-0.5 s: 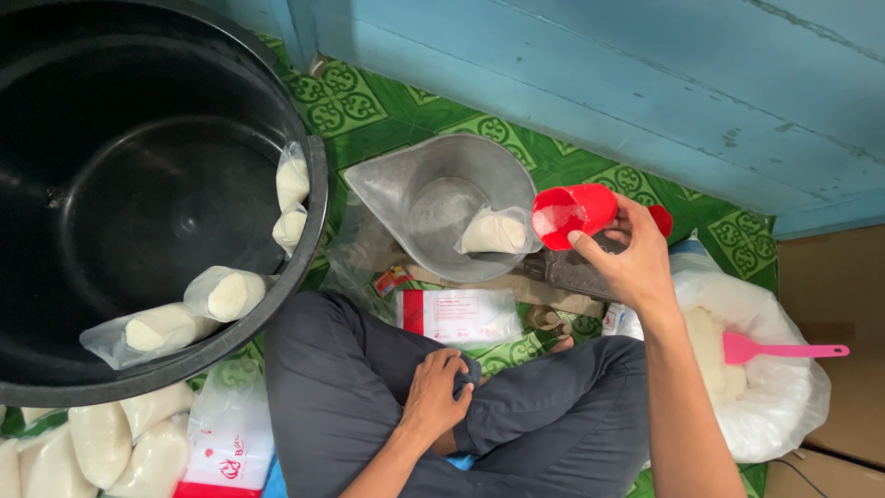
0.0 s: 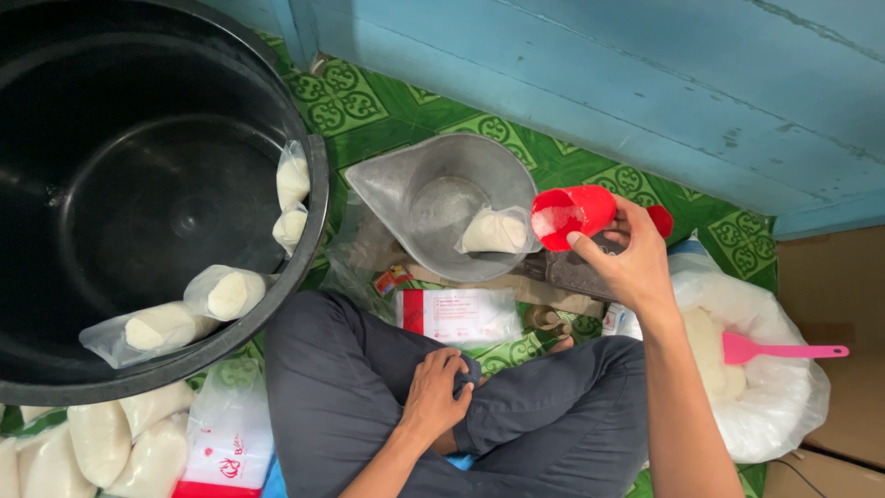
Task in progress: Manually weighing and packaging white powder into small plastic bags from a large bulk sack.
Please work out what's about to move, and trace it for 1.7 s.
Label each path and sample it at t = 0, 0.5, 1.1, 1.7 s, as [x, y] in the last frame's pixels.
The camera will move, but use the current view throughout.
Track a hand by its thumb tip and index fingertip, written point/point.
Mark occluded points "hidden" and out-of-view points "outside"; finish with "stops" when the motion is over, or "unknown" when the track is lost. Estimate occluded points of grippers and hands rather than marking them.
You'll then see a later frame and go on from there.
right hand: [577, 241]/[605, 201] [573, 242]/[604, 201] [555, 250]/[595, 189] [580, 241]/[611, 199]

